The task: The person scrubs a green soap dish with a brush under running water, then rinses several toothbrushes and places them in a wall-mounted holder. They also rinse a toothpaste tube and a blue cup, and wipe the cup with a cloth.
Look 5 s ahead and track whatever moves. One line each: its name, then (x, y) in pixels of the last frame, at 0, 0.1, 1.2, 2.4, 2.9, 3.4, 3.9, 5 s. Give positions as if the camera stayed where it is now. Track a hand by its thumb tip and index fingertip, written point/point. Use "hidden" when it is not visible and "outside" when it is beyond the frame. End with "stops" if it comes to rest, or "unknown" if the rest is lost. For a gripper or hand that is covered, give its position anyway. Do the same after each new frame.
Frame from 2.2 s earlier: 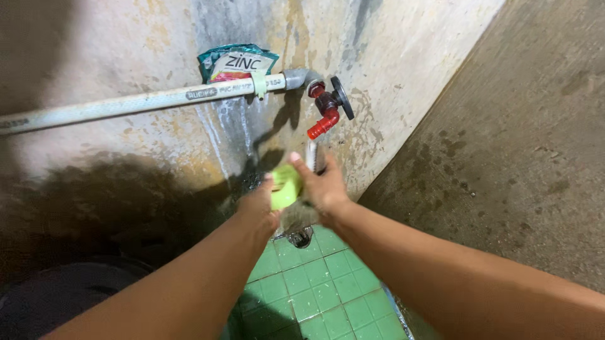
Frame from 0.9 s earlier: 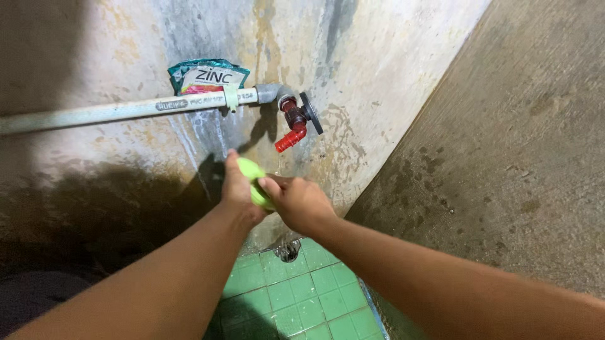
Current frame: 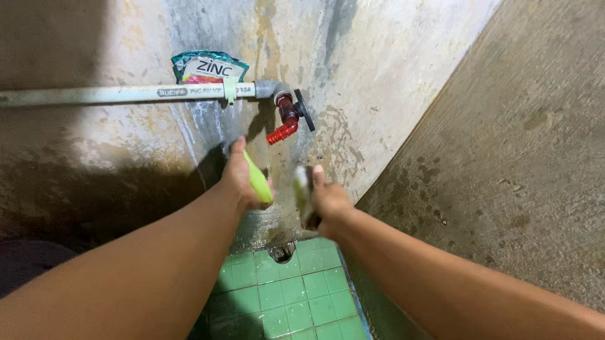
green slotted soap dish insert: (258, 178) (260, 181) outside (224, 203) (230, 204) outside outside hidden
scrub brush with white and yellow bristles: (305, 196) (320, 200) (240, 170) hidden hidden outside stops
black tap handle: (304, 110) (304, 110) (304, 110) (312, 114) (307, 112) (270, 117) stops
left hand: (241, 138)/(264, 163) (248, 137)/(262, 164) (41, 234)/(51, 240) (239, 167)/(247, 165) (240, 172)/(247, 170) (142, 282)/(151, 279) outside outside
right hand: (313, 166)/(305, 184) (317, 163)/(314, 181) (248, 148)/(257, 159) (319, 134)/(314, 125) (321, 121)/(308, 97) (144, 231)/(138, 244) outside/(41, 335) outside

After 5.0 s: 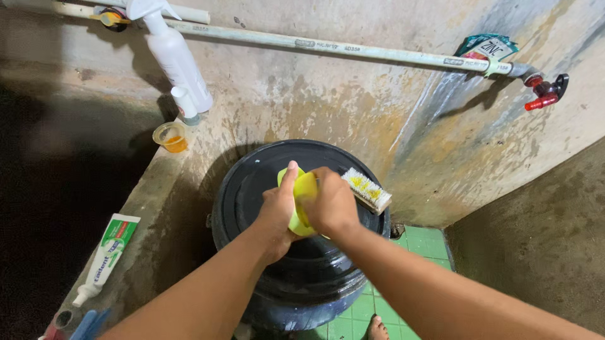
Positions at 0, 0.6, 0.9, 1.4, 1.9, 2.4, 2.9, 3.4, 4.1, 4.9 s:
green slotted soap dish insert: hidden (342, 211) (342, 211) (342, 211) (342, 211) (339, 211) (340, 187) (281, 172) (197, 164) (161, 160)
green soap dish base: (300, 201) (283, 191) (296, 191) (294, 187) (297, 179) (285, 192) (281, 198) (278, 179) (197, 170) (157, 169)
yellow soap bar: (304, 192) (330, 212) (330, 212) (329, 213) (329, 213) (327, 212) (330, 187) (276, 170) (200, 165) (159, 163)
left hand: (292, 164)/(308, 184) (255, 156)/(293, 174) (286, 152)/(311, 181) (293, 158)/(322, 182) (280, 146)/(299, 167) (261, 165)/(290, 173) (254, 176)/(276, 182) (244, 148)/(272, 152) (195, 178)/(201, 192) (173, 172)/(162, 184)
right hand: (302, 198)/(312, 179) (339, 198)/(346, 182) (299, 214)/(292, 210) (317, 218)/(303, 211) (341, 202)/(338, 200) (354, 211)/(353, 210) (346, 190)/(350, 192) (298, 164)/(294, 170) (248, 163)/(248, 155) (373, 195)/(362, 196)

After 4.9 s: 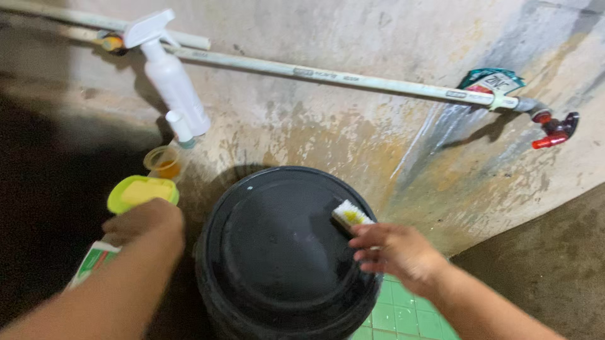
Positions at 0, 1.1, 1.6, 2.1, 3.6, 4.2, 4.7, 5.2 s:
green slotted soap dish insert: (143, 193) hidden hidden hidden hidden (171, 193) stops
green soap dish base: (143, 198) hidden hidden hidden hidden (174, 200) stops
yellow soap bar: (147, 192) hidden hidden hidden hidden (174, 192) stops
black tap handle: (570, 125) (601, 138) (589, 136) (589, 136) (589, 136) (562, 133) hidden hidden
left hand: (162, 200)/(149, 212) (453, 160)/(470, 162) (428, 157)/(424, 178) (421, 143)/(422, 156) (448, 179)/(430, 195) (414, 201)/(402, 211) (240, 266)/(242, 278) outside
right hand: (368, 234)/(357, 233) (539, 125)/(543, 150) (443, 190)/(433, 185) (449, 150)/(430, 153) (500, 163)/(497, 169) (538, 148)/(541, 141) (401, 210)/(403, 173) outside

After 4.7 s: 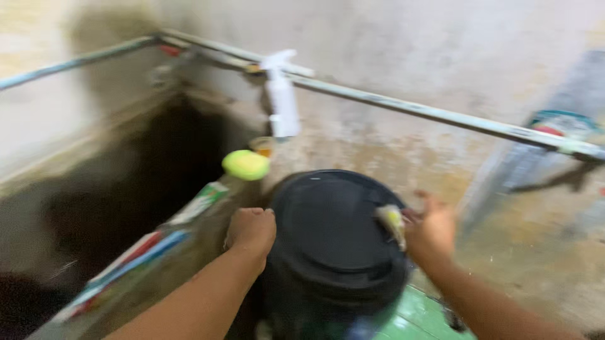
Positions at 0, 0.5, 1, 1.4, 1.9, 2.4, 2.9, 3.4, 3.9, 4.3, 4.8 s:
bunch of colorful toothbrushes: (128, 267) (128, 267) (126, 271) (127, 269) (216, 261) (313, 263) (445, 246) (515, 249) (528, 250) (524, 249) (527, 243)
left hand: (270, 216)/(269, 227) (130, 297)/(127, 306) outside (108, 320)/(119, 325) (232, 224)/(246, 237) (326, 230)/(346, 243) (468, 224)/(458, 237) (529, 237)/(526, 242) (537, 242)/(539, 245) (532, 234)/(534, 239) (538, 225)/(541, 231)
right hand: (414, 224)/(422, 192) (171, 258)/(145, 235) (150, 278)/(130, 259) (162, 266)/(141, 255) (221, 244)/(215, 239) (325, 283)/(329, 276) outside outside outside outside outside

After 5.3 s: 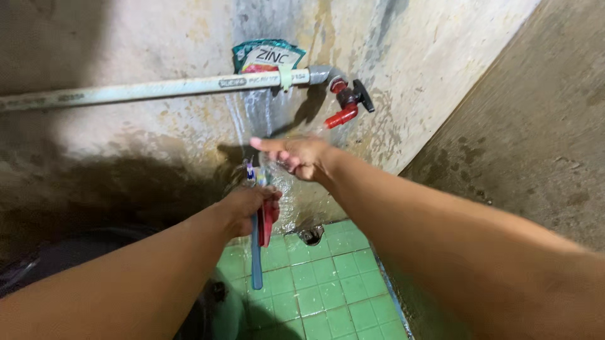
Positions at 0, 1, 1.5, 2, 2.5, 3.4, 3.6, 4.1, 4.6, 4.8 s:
bunch of colorful toothbrushes: (261, 212) (269, 202) (280, 192) (287, 171) (291, 169) (279, 178) (286, 179) (273, 172) (295, 160) (295, 162)
left hand: (270, 184)/(276, 192) (247, 130)/(291, 177) (288, 153)/(298, 188) (283, 168)/(286, 193) (280, 166)/(280, 186) (267, 181)/(271, 207) (269, 180)/(272, 203) (259, 170)/(265, 199) (264, 158)/(255, 170) (254, 160)/(251, 175)
right hand: (260, 138)/(263, 147) (276, 122)/(267, 142) (283, 122)/(287, 131) (297, 138)/(299, 139) (289, 127)/(288, 136) (272, 155)/(274, 155) (278, 144)/(275, 156) (268, 131)/(269, 147) (298, 131)/(292, 133) (299, 137)/(298, 138)

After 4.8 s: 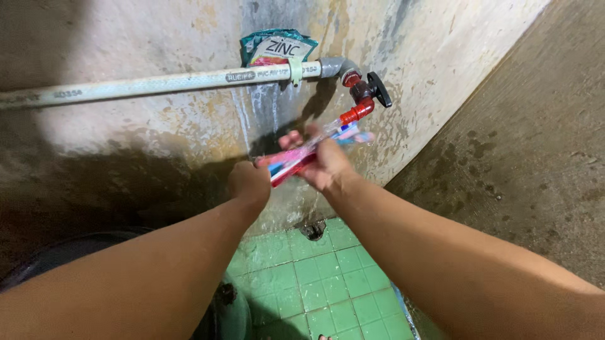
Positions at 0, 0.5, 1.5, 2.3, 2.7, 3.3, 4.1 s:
black tap handle: (379, 90) (379, 90) (379, 90) (379, 90) (379, 90) (379, 90) (387, 80)
bunch of colorful toothbrushes: (304, 155) (302, 152) (295, 185) (294, 198) (278, 194) (295, 173) (299, 184)
left hand: (262, 154)/(258, 168) (278, 132)/(304, 145) (282, 153)/(296, 196) (307, 187)/(308, 188) (301, 185)/(303, 190) (321, 155)/(319, 163) (317, 164)/(319, 168)
right hand: (309, 129)/(308, 130) (297, 115)/(298, 126) (282, 153)/(287, 159) (300, 144)/(291, 151) (282, 115)/(279, 125) (383, 80)/(367, 99) (377, 111)/(373, 95)

